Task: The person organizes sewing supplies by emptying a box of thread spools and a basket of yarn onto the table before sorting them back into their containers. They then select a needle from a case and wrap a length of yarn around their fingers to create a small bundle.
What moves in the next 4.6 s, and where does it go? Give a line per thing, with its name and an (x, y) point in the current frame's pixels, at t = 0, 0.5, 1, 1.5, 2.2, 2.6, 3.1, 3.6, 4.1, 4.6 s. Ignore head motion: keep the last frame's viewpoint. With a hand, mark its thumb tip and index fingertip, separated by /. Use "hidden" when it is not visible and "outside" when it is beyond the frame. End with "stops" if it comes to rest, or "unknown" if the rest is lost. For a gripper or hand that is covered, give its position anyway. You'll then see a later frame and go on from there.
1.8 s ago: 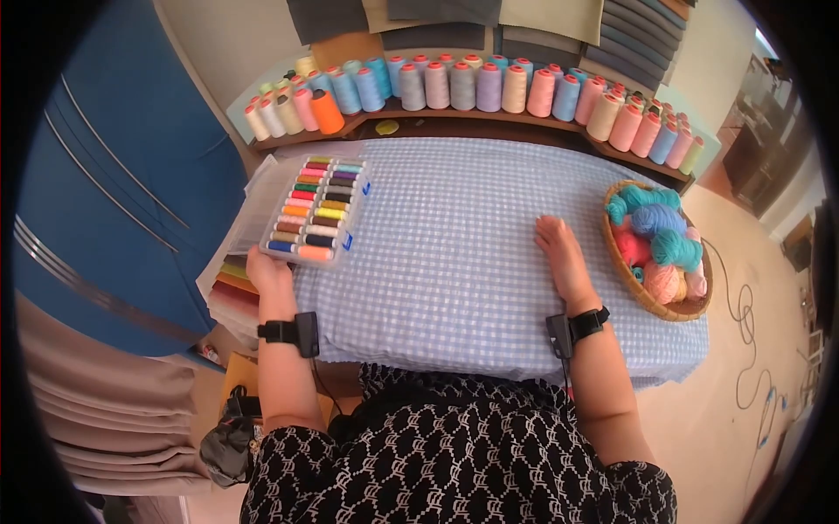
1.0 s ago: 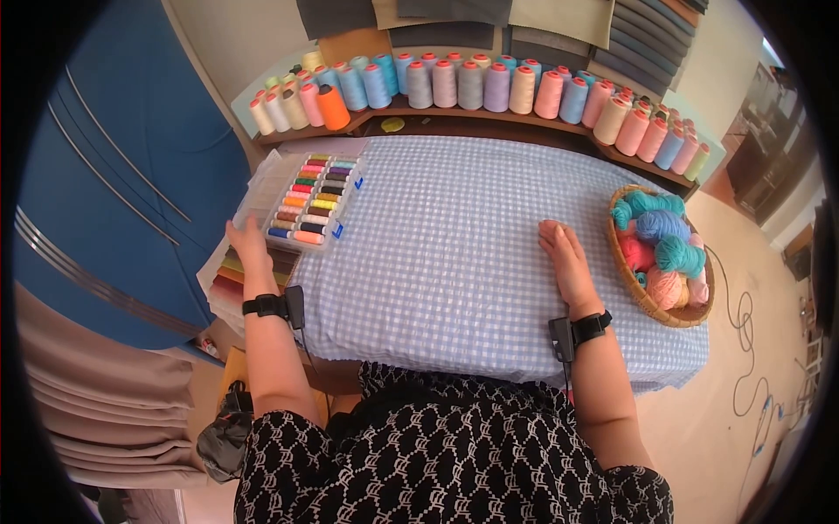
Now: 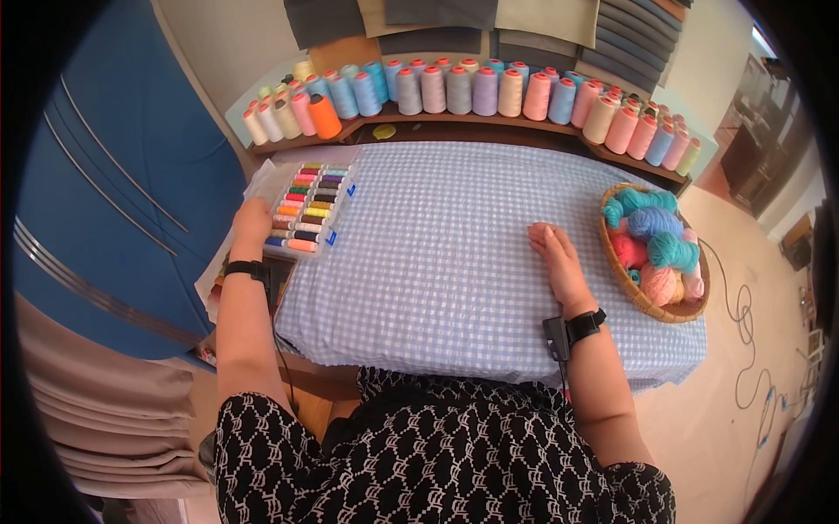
clear plastic spool tray: (305, 208) (302, 200) (374, 205) (485, 246) (461, 214) (439, 197) stops
small blue thread spool: (274, 241) (268, 232) (311, 228) (351, 206) (409, 176) (407, 145) (429, 150) (415, 150) stops
small brown thread spool: (281, 224) (273, 215) (337, 220) (448, 232) (403, 182) (379, 162) (340, 195) stops
small beige thread spool: (278, 233) (271, 224) hidden hidden hidden hidden (397, 190) (371, 188) stops
small peach thread spool: (302, 245) (296, 241) (328, 254) (427, 271) (404, 217) (390, 185) (405, 174) (395, 179) stops
small yellow thread spool: (316, 212) (311, 208) (371, 228) (470, 265) (433, 226) hidden hidden hidden hidden hidden
small dark brown thread spool: (312, 220) (307, 216) (360, 235) (458, 265) hidden hidden hidden hidden hidden hidden
small mustard thread spool: (320, 204) (316, 202) (382, 222) (481, 265) hidden hidden hidden hidden hidden hidden
small purple thread spool: (332, 178) (327, 175) (421, 195) (524, 259) (473, 235) hidden hidden hidden (430, 236) hidden
small light teal thread spool: (334, 172) (332, 169) (432, 191) (534, 260) (482, 239) hidden hidden hidden (429, 246) hidden
small gray thread spool: hidden hidden hidden (546, 262) hidden hidden hidden hidden (432, 259) hidden
small bright pink thread spool: (305, 177) (300, 167) (394, 163) (515, 221) (483, 192) (462, 195) (462, 211) (456, 208) (427, 203) hidden
small maroon thread spool: (309, 170) (304, 160) (405, 157) (525, 220) (498, 194) (474, 204) (470, 221) (465, 220) (461, 220) (462, 214)
small olive thread spool: (312, 165) (307, 154) (414, 152) (537, 220) (510, 198) (484, 211) (478, 231) (478, 225) (470, 232) (471, 228)
small ochre thread spool: hidden hidden (385, 168) (505, 221) (473, 189) (451, 189) (452, 195) (452, 201) (452, 207) hidden
small green thread spool: (298, 190) (291, 180) (374, 176) (494, 223) (466, 189) (447, 185) (448, 189) (449, 194) (451, 198) hidden
small red thread spool: (295, 196) (288, 186) (365, 182) (484, 225) (455, 188) (439, 179) (441, 183) (443, 187) (445, 191) (454, 185)
small orange thread spool: (288, 211) (280, 201) (346, 194) (465, 228) (438, 185) (426, 168) (429, 170) (433, 173) (437, 176) (447, 170)
small black thread spool: (305, 236) (300, 232) (338, 247) (437, 268) hidden hidden hidden (400, 184) stops
small white thread spool: (308, 228) (303, 224) (349, 241) (447, 267) hidden hidden hidden hidden hidden hidden
left hand: (265, 212)/(265, 211) (256, 198)/(256, 200) (321, 183)/(322, 179) (449, 203)/(442, 197) (430, 200)/(408, 179) (448, 218)/(422, 170) (466, 237)/(457, 186) (459, 221)/(448, 179) (412, 191)/(401, 173) (459, 221)/(454, 184)
right hand: (548, 229)/(533, 226) (546, 230)/(532, 228) (543, 232)/(530, 228) (542, 237)/(527, 237) (479, 236)/(481, 209) (443, 239)/(453, 210) (458, 240)/(455, 214) (463, 229)/(454, 217) (448, 240)/(446, 232) (451, 239)/(452, 226)

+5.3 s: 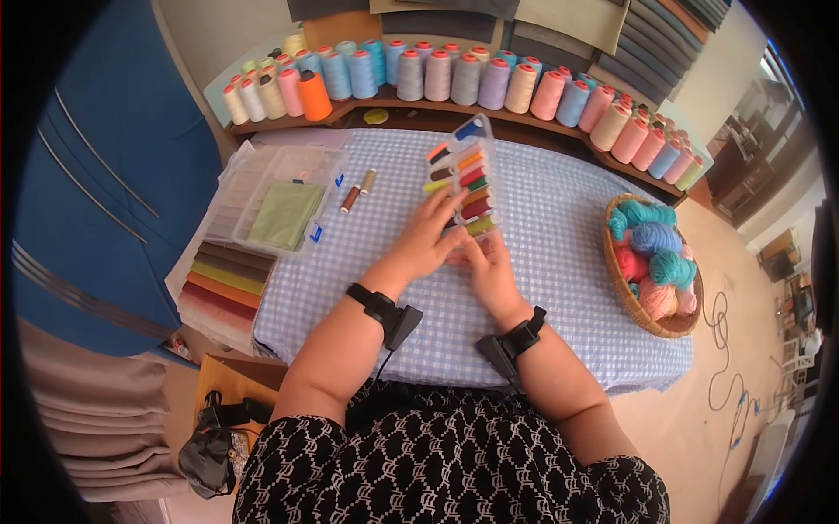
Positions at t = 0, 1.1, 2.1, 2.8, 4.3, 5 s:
clear plastic spool tray: (460, 183) (456, 192) (454, 190) (440, 193) (454, 188) (452, 175)
small blue thread spool: (468, 128) (458, 136) (447, 136) (422, 136) (457, 139) (446, 122)
small peach thread spool: (437, 151) (424, 158) (418, 160) (394, 167) (443, 182) (443, 182)
small yellow thread spool: (437, 185) (419, 177) (359, 195) stops
small dark brown thread spool: (440, 173) hidden (389, 165) stops
small light teal thread spool: hidden (437, 207) (355, 231) stops
small maroon thread spool: (476, 208) (481, 218) (476, 221) (467, 227) (446, 221) (387, 208)
small olive thread spool: (480, 225) (488, 228) (485, 231) (478, 237) (466, 212) hidden
small ochre thread spool: hidden (477, 201) (472, 202) (459, 207) hidden (467, 204)
small green thread spool: hidden (473, 189) (467, 190) (453, 195) (466, 189) (461, 185)
small red thread spool: (472, 176) (470, 180) (463, 181) (446, 185) (463, 182) (457, 175)
small orange thread spool: (469, 159) (465, 163) (457, 166) (438, 167) (461, 166) (453, 156)
small black thread spool: (439, 156) (428, 162) (421, 167) hidden hidden hidden
small white thread spool: hidden hidden (424, 176) hidden (357, 186) (357, 186)
left hand: (466, 229)/(461, 190) (446, 222)/(442, 187) (451, 221)/(447, 192) (410, 195)/(390, 171) (464, 227)/(458, 207) (450, 217)/(433, 171)

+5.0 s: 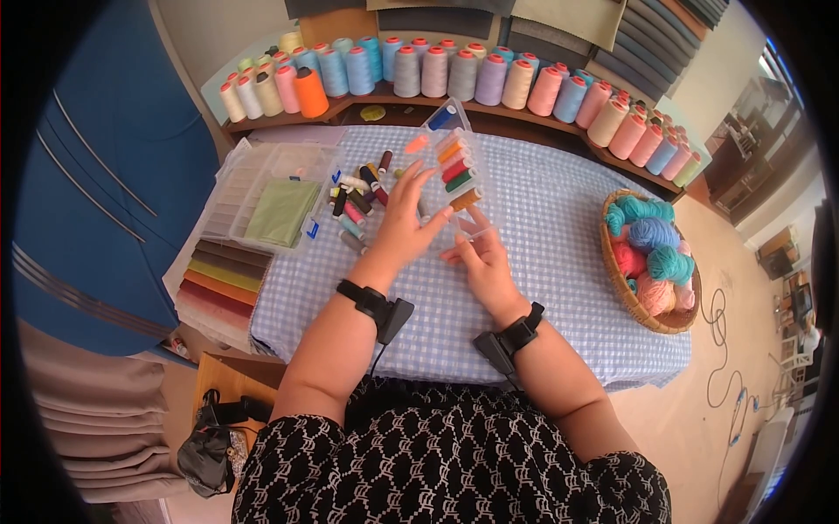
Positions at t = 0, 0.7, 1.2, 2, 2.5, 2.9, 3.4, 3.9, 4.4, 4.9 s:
clear plastic spool tray: (448, 170) (437, 168) (451, 167) (408, 150) (381, 173) (366, 175) (364, 169) (392, 154) stops
small blue thread spool: (442, 118) (413, 133) (404, 176) hidden hidden hidden hidden hidden hidden hidden
small ochre thread spool: (464, 199) (444, 189) hidden hidden hidden (410, 204) stops
small green thread spool: (458, 181) hidden hidden hidden hidden (406, 169) stops
small red thread spool: (454, 170) (436, 169) hidden hidden hidden hidden hidden hidden hidden hidden
small orange thread spool: (450, 152) (426, 150) hidden hidden hidden hidden hidden hidden hidden hidden
left hand: (447, 213)/(429, 167) (444, 205)/(411, 160) (416, 184)/(395, 160) (409, 184)/(403, 157) (373, 178)/(362, 165) (346, 173)/(345, 166) (354, 168)/(329, 170) (339, 147)/(322, 129) (298, 182)/(313, 152) (295, 182)/(310, 149)
right hand: (457, 238)/(467, 206) (453, 240)/(464, 205) (438, 256)/(445, 212) (441, 253)/(452, 207) (442, 252)/(453, 207) unknown

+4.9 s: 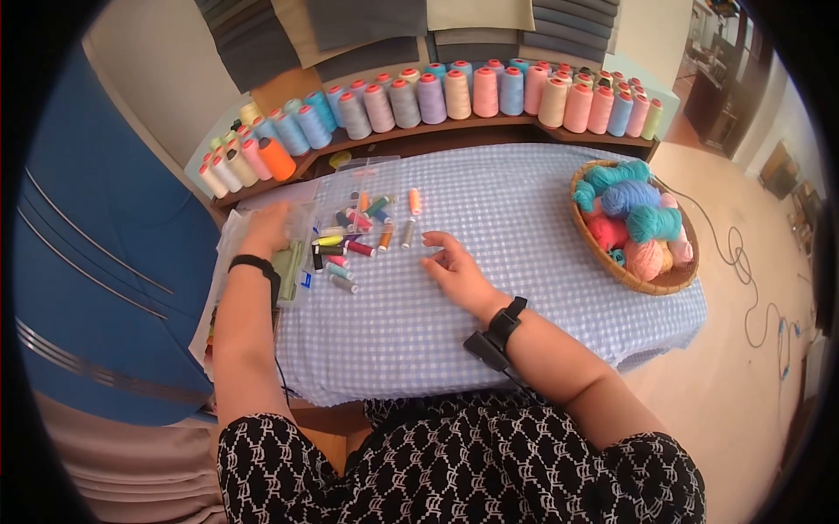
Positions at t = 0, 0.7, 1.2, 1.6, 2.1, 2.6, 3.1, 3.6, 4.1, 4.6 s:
small clear case with blue latch: hidden (434, 274) (458, 257) (458, 249) (458, 250) (452, 257) (460, 244) (460, 246) (468, 238) (452, 234)
pale pink measuring tape: hidden (420, 282) (456, 260) hidden hidden hidden hidden hidden (465, 255) (459, 247)
left hand: (283, 241)/(288, 209) (423, 300)/(427, 258) (454, 274)/(455, 244) (454, 269)/(455, 245) (460, 266)/(452, 251) (441, 244)/(435, 236) (455, 263)/(439, 229) (451, 256)/(439, 248) (456, 270)/(455, 245) (454, 263)/(452, 240)
right hand: (423, 265)/(424, 238) (454, 224)/(451, 219) (467, 270)/(469, 236) (469, 256)/(475, 231) (467, 257)/(473, 233) (459, 271)/(464, 244) (473, 248)/(482, 226) (472, 250)/(483, 227) (498, 221)/(495, 222) (485, 231)/(477, 224)

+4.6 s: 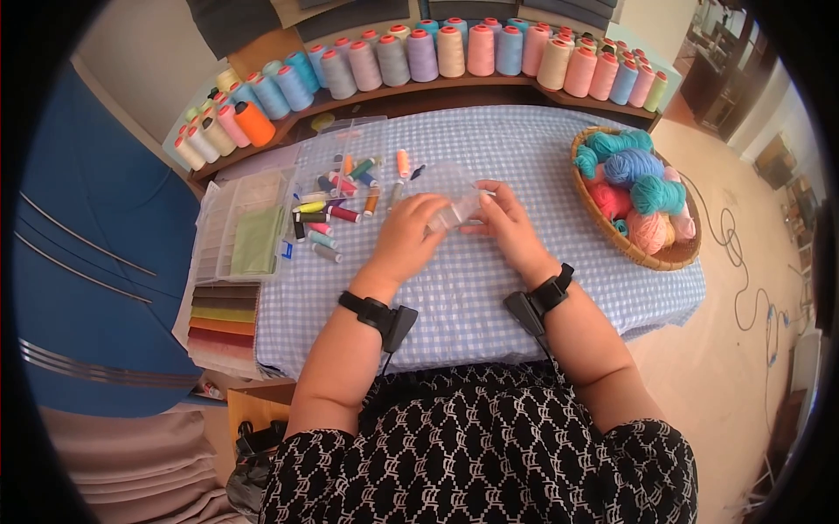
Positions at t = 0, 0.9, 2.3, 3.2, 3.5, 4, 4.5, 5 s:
small clear case with blue latch: (446, 196) (443, 191) (496, 136) stops
pale pink measuring tape: (453, 211) (442, 196) (436, 219) (443, 224) (453, 220) (482, 190) (457, 211) (438, 210)
left hand: (447, 229)/(445, 204) (427, 200)/(445, 193) (449, 228)/(448, 223) (448, 230)/(442, 227) (442, 238)/(441, 232) (421, 211)/(418, 203) (428, 216)/(428, 205) (418, 206)/(420, 193)
right hand: (482, 194)/(472, 187) (453, 234)/(467, 184) (453, 229)/(446, 217) (467, 213)/(464, 215) (476, 203)/(474, 207) (526, 174)/(521, 178) (465, 220)/(471, 187) (455, 219)/(459, 234)

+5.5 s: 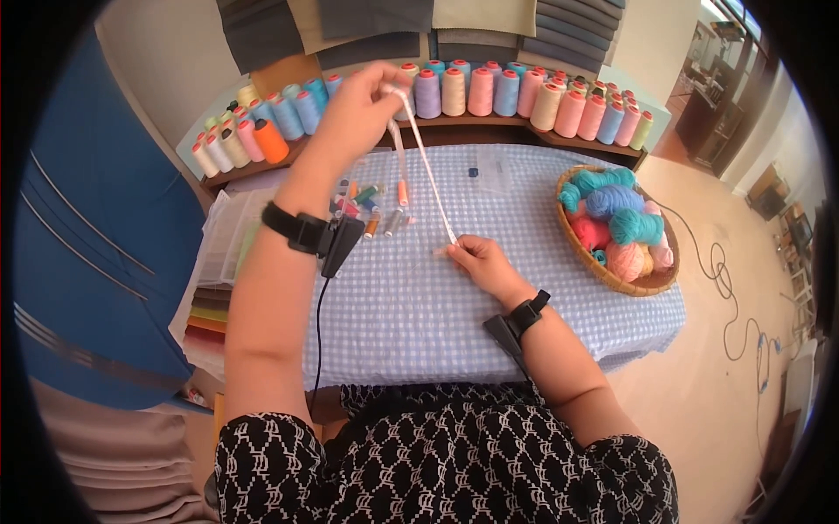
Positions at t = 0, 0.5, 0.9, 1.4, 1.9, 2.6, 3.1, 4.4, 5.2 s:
pale pink measuring tape: (419, 151) (508, 257) (471, 201) (422, 152) (307, 224) (323, 240) (323, 240) hidden hidden
light blue thread cone: (308, 113) (308, 113) (308, 113) (308, 113) (308, 113) (308, 113) (318, 112) (345, 113) (345, 113)
teal thread cone: (457, 60) (457, 60) (457, 60) (457, 60) (457, 60) (457, 60) (457, 60) (461, 54) (512, 132)
left hand: (398, 95)/(406, 86) (549, 297)/(574, 279) (455, 228)/(457, 201) (338, 138)/(352, 130) (287, 163)/(291, 145) (319, 69)/(313, 74) (334, 64)/(324, 76) (444, 56)/(432, 60) (548, 75)/(531, 57)
right hand: (447, 249)/(448, 261) (491, 220)/(475, 212) (504, 165)/(473, 155) (545, 191)/(526, 176) (490, 220)/(484, 213) (443, 223)/(441, 220) stops

